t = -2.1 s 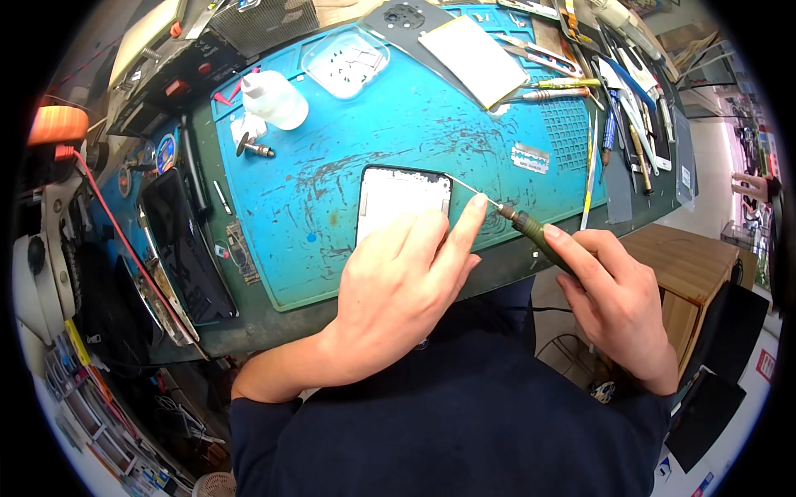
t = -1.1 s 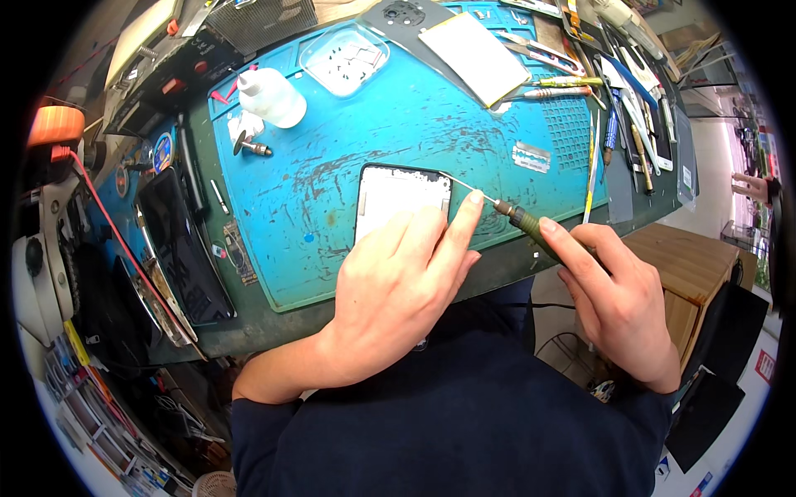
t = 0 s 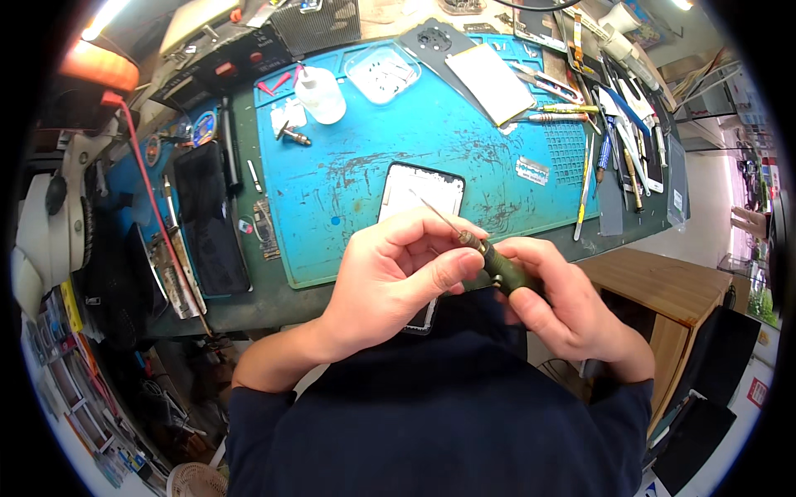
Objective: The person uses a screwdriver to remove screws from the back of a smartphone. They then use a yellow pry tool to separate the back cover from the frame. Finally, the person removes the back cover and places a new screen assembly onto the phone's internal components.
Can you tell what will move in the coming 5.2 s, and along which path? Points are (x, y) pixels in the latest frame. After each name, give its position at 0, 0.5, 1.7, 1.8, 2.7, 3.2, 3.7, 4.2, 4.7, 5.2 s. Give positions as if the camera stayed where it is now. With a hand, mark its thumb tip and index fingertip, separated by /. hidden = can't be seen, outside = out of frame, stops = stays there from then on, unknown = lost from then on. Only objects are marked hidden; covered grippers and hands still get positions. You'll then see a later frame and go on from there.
green rotary tool with thin metal bit: (498, 265) (460, 328) (531, 350) (548, 323) (522, 227) (522, 227) (527, 229) (526, 228) (524, 228) (516, 222)
left hand: (466, 267)/(476, 236) (448, 342)/(441, 316) (467, 372)/(480, 306) (471, 340)/(475, 268) (460, 269)/(485, 205) (462, 271)/(483, 206) (459, 261)/(479, 197) (458, 260)/(480, 200) (459, 261)/(482, 200) (459, 257)/(471, 195)
right hand: (505, 312)/(490, 254) (438, 355)/(444, 320) (512, 389)/(498, 342) (521, 369)/(515, 312) (557, 277)/(533, 225) (557, 276)/(534, 225) (559, 278)/(540, 228) unknown

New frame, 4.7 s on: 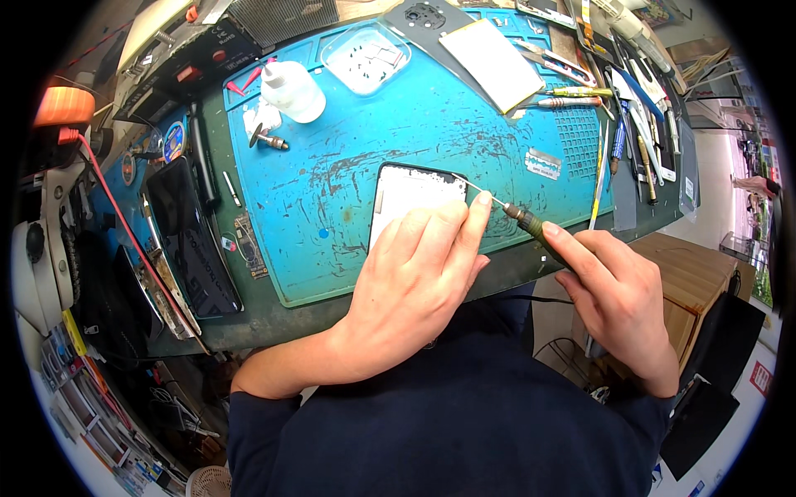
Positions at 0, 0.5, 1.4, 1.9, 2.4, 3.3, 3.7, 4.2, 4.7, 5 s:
green rotary tool with thin metal bit: (534, 226) (525, 220) (508, 205) (494, 196) (529, 166) (507, 206) (543, 207) (561, 246) (551, 243) (551, 242)
smartphone frame with silver and black plate: (413, 206) (413, 204) (414, 201) (412, 204) (412, 205) (413, 197) (419, 243) (378, 256) (381, 242) (382, 243)
left hand: (462, 262)/(486, 198) (462, 259)/(474, 193) (442, 259)/(450, 198) (441, 262)/(449, 207) (442, 263)/(448, 206) (441, 258)/(448, 189) (451, 303)/(399, 206) (322, 270)/(414, 208) (310, 254)/(414, 199) (314, 256)/(416, 202)
right hand: (568, 279)/(547, 227) (568, 272)/(542, 221) (560, 250)/(525, 205) (549, 240)/(510, 193) (566, 220)/(537, 168) (555, 251)/(522, 206) (572, 256)/(556, 206) (592, 276)/(579, 244) (587, 265)/(565, 240) (591, 268)/(571, 239)

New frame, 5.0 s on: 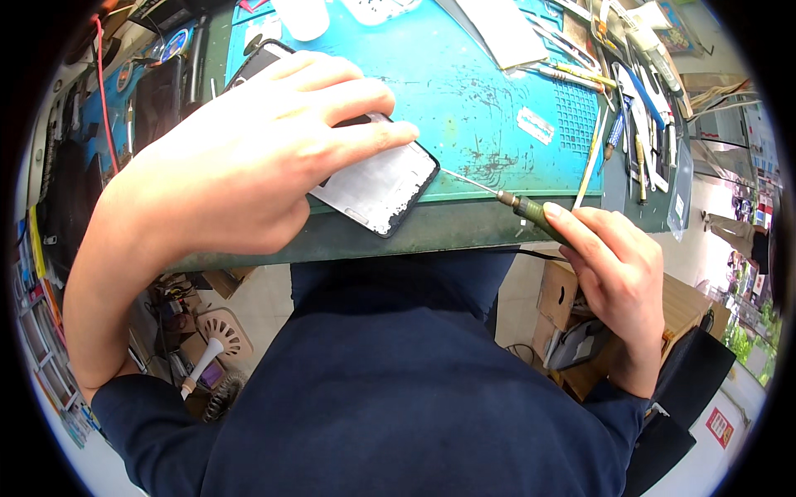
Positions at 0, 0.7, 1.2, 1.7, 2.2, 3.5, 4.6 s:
green rotary tool with thin metal bit: (534, 212) (524, 225) (522, 225) (500, 255) (491, 270) (497, 239) (487, 257)
smartphone frame with silver and black plate: (352, 164) (352, 167) (351, 167) (349, 166) (345, 167) (350, 197) (351, 195)
left hand: (278, 169)/(398, 132) (278, 169)/(395, 129) (277, 168)/(393, 128) (275, 173)/(393, 129) (275, 175)/(392, 126) (334, 196)/(344, 106) (336, 198)/(344, 107)
right hand: (573, 250)/(556, 210) (563, 260)/(545, 223) (561, 260)/(537, 223) (544, 284)/(514, 251) (533, 300)/(504, 266) (536, 269)/(510, 234) (530, 284)/(507, 249)

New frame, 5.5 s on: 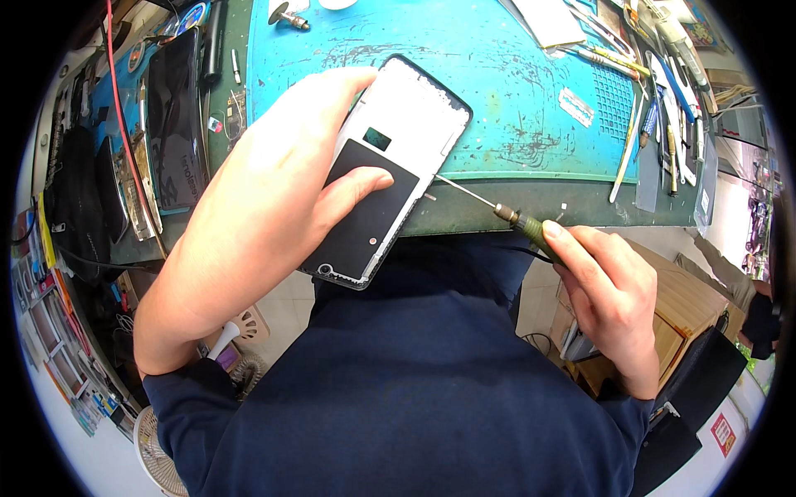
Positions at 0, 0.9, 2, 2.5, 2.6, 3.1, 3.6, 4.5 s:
green rotary tool with thin metal bit: (532, 229) (526, 237) (485, 287) (477, 295) (477, 296) (472, 305) (499, 301) (546, 203)
smartphone frame with silver and black plate: (387, 171) (389, 170) (385, 168) (384, 168) (384, 167) (383, 168) (374, 171) (331, 116)
left hand: (369, 170)/(384, 73) (372, 170)/(387, 71) (379, 168)/(396, 74) (377, 164)/(393, 73) (377, 164)/(393, 73) (379, 163)/(393, 74) (379, 161)/(374, 74) (307, 131)/(319, 98)
right hand: (571, 265)/(546, 226) (565, 272)/(541, 234) (518, 308)/(496, 284) (514, 316)/(489, 292) (513, 317)/(487, 293) (508, 322)/(481, 303) (512, 318)/(505, 293) (571, 242)/(562, 198)

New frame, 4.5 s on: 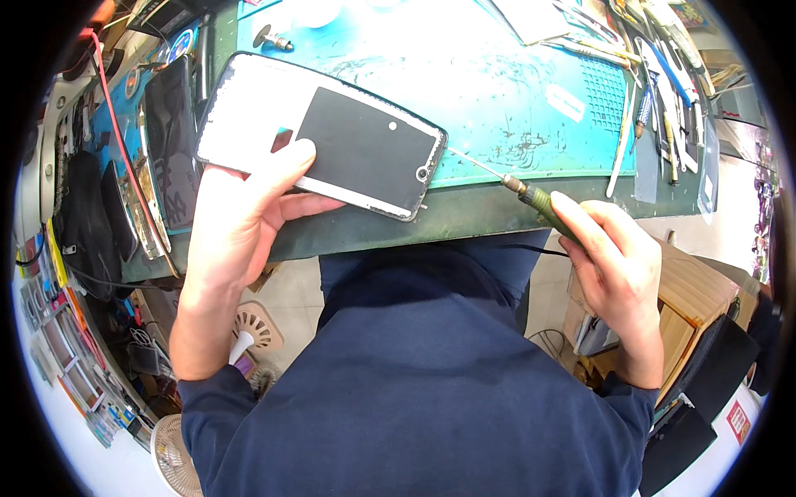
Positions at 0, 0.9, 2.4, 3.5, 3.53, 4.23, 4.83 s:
green rotary tool with thin metal bit: (541, 201) (533, 208) (520, 255) (526, 233) (524, 232) (491, 262) (449, 297)
smartphone frame with silver and black plate: (321, 132) (320, 132) (323, 157) (338, 184) (339, 183) (347, 185) (353, 186)
left hand: (298, 149)/(308, 115) (293, 143)/(308, 116) (297, 177)/(315, 142) (270, 243)/(245, 183) (273, 244)/(246, 184) (287, 247)/(257, 192) (293, 242)/(268, 186)
right hand: (570, 239)/(555, 196) (567, 241)/(548, 206) (553, 280)/(532, 250) (547, 270)/(539, 231) (545, 270)/(537, 231) (516, 286)/(497, 260) (486, 316)/(456, 296)

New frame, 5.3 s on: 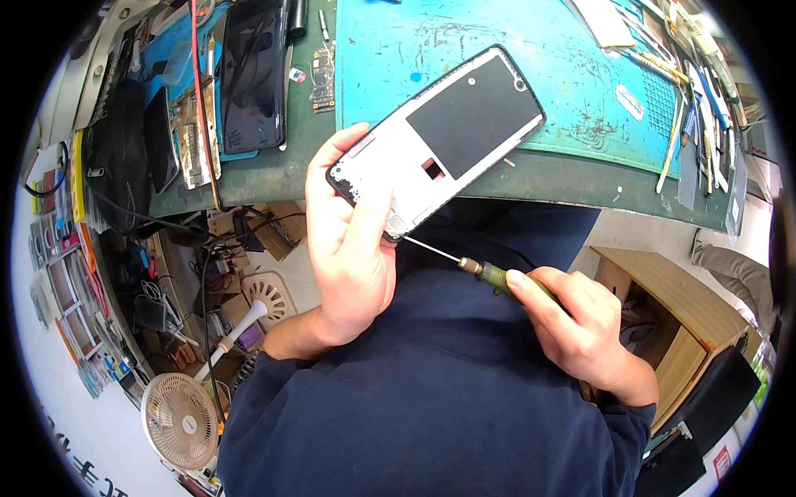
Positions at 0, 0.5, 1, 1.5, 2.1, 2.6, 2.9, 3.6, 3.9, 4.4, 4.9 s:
green rotary tool with thin metal bit: (498, 278) (616, 263) (586, 246) (398, 262) (139, 139) (172, 117) (175, 110) (220, 18) stops
smartphone frame with silver and black plate: (437, 138) (457, 99) (491, 92) stops
slim metal knife with yellow band: (673, 144) (673, 144) (673, 144) (673, 144) (673, 144) (676, 129) (671, 107) (650, 154) (640, 140) stops
left hand: (377, 179)/(354, 122) (380, 113)/(370, 53) (467, 177)/(481, 141) (203, 202)/(210, 209) (170, 194)/(156, 163) (175, 147)/(158, 129) (181, 150)/(163, 137) (475, 151)/(526, 76) (468, 140)/(525, 77) (491, 110)/(483, 78) (465, 99)/(454, 42)
right hand: (526, 302)/(508, 276) (568, 297)/(606, 250) (575, 263)/(582, 220) (487, 268)/(450, 193) (186, 199)/(163, 147) (665, 140)/(672, 119) (661, 132)/(663, 110) (635, 151)/(640, 125) (696, 156)/(703, 144) (710, 140)/(713, 141) (700, 122)/(701, 126)

